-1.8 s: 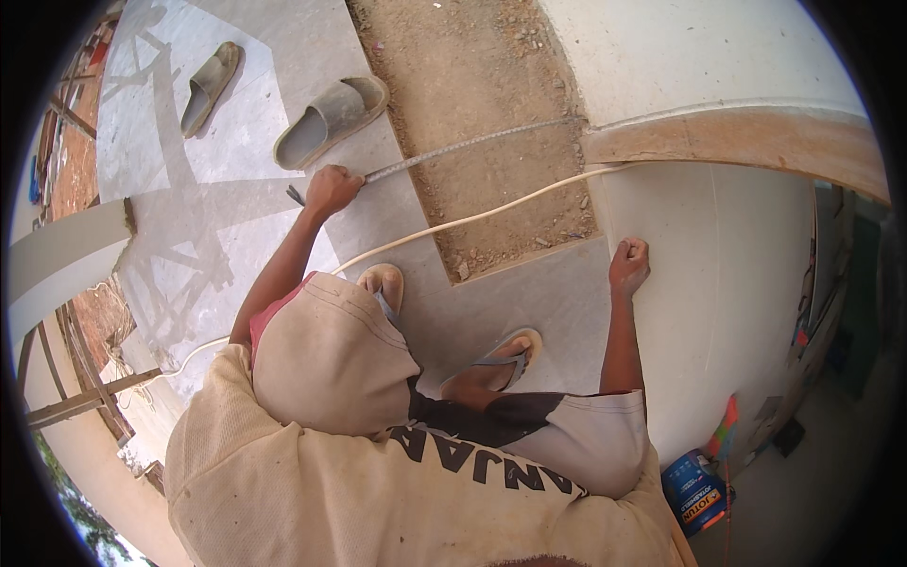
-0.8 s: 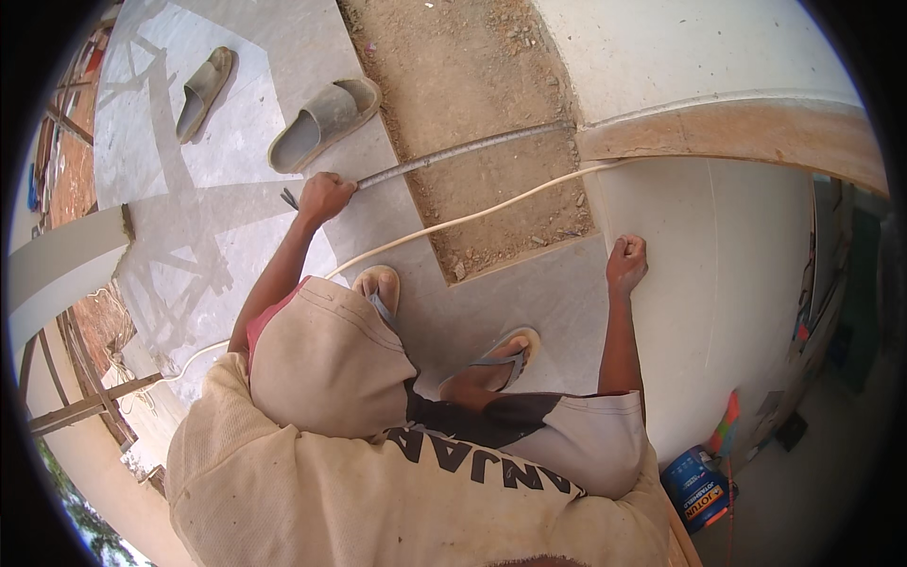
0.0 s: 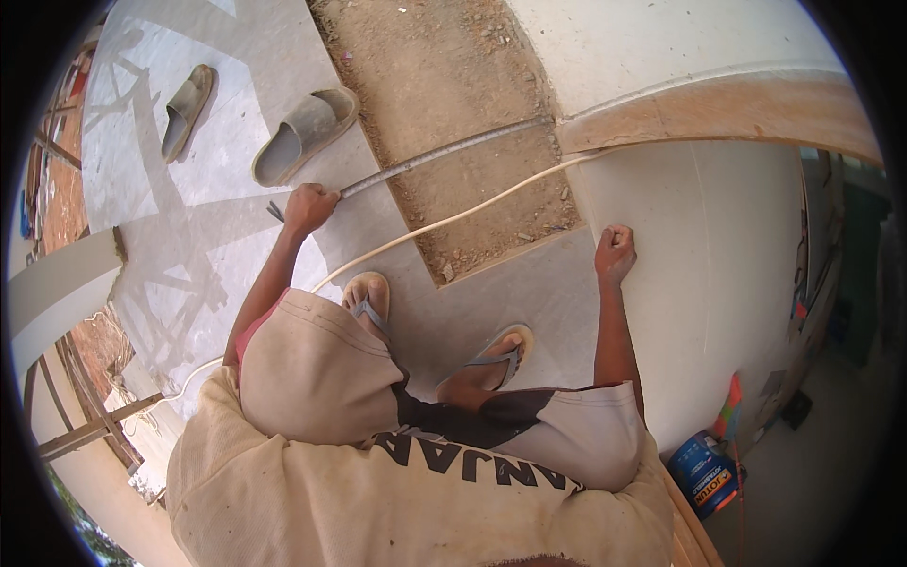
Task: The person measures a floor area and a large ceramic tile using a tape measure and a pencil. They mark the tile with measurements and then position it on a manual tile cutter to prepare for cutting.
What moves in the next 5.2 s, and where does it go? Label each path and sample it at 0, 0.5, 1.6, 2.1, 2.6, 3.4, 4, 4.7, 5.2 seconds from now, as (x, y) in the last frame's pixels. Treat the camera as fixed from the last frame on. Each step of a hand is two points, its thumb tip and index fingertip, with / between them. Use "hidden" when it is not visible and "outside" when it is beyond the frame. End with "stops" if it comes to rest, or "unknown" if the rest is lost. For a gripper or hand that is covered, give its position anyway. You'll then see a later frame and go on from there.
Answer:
metal tape measure: (424, 159) (422, 161) (422, 160) (421, 162) (406, 129) (366, 44) stops
left hand: (334, 194)/(324, 204) (334, 196)/(324, 204) (336, 195)/(324, 205) (335, 196)/(324, 205) (306, 172)/(296, 185) (291, 80)/(278, 91) (291, 82)/(279, 87) stops

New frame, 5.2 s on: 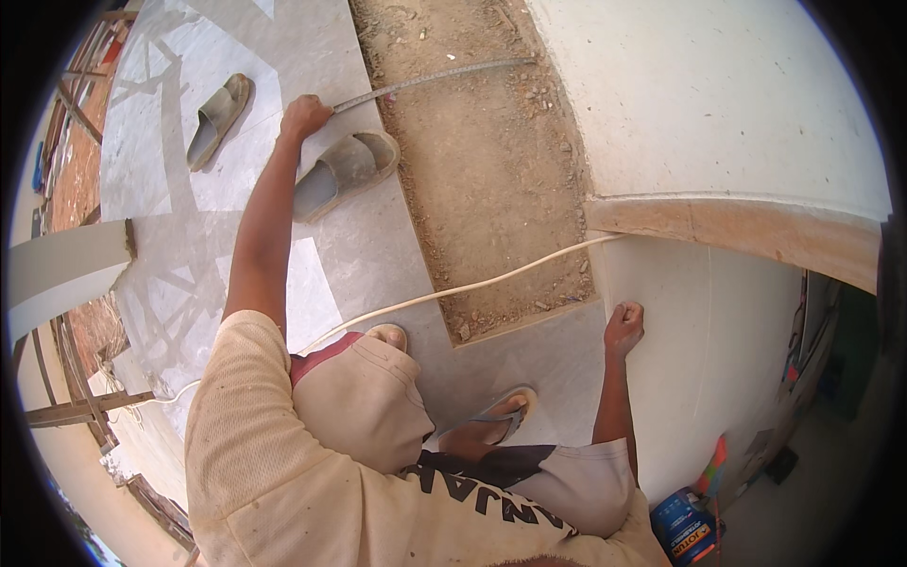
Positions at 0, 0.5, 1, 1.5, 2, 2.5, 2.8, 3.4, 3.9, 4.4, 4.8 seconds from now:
metal tape measure: (411, 82) (409, 82) (413, 87) (413, 83) (416, 81) (416, 85) (412, 88) (413, 88) (413, 88) (418, 89) (421, 140)
left hand: (326, 110)/(318, 111) (323, 111)/(313, 111) (328, 113)/(320, 117) (326, 116)/(315, 121) (327, 115)/(316, 120) (327, 115)/(317, 119) (326, 115)/(318, 119) (331, 114)/(320, 116) (331, 114)/(319, 117) (329, 113)/(316, 119) (311, 164)/(300, 169)
right hand: (623, 304)/(626, 305) (576, 241)/(579, 240) (486, 67)/(488, 76) (490, 55)/(489, 62) (497, 53)/(496, 60) (499, 59)/(497, 65) (500, 63)/(499, 67) (504, 65)/(500, 67) (502, 66)/(499, 69) (502, 69)/(498, 75) (511, 122)/(503, 126)

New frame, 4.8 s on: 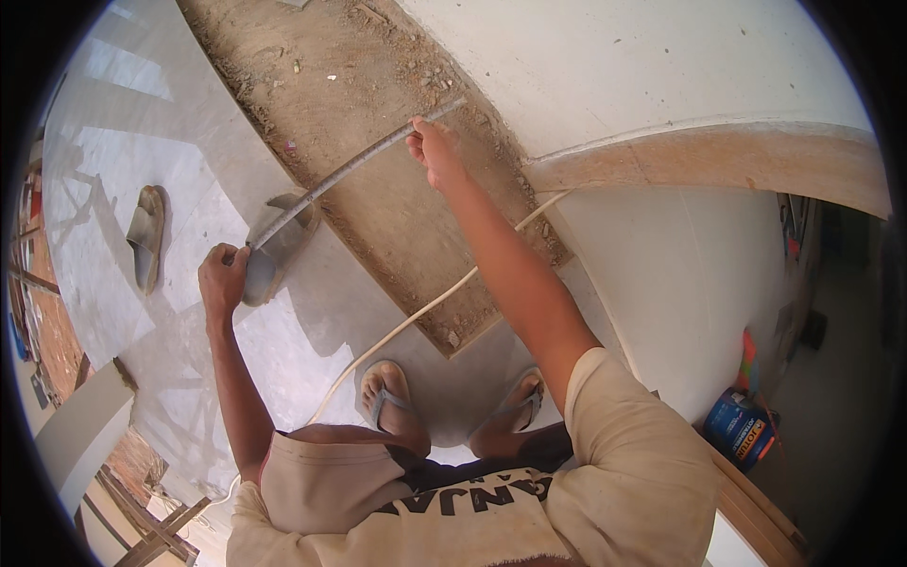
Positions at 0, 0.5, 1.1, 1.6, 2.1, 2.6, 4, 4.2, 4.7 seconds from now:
metal tape measure: (335, 179) (392, 228) (397, 231) (398, 230) (401, 229) (404, 229) hidden hidden hidden
left hand: (244, 248)/(238, 256) (308, 292)/(297, 300) (325, 289)/(315, 292) stops
right hand: (416, 120)/(411, 127) (478, 166)/(473, 170) stops

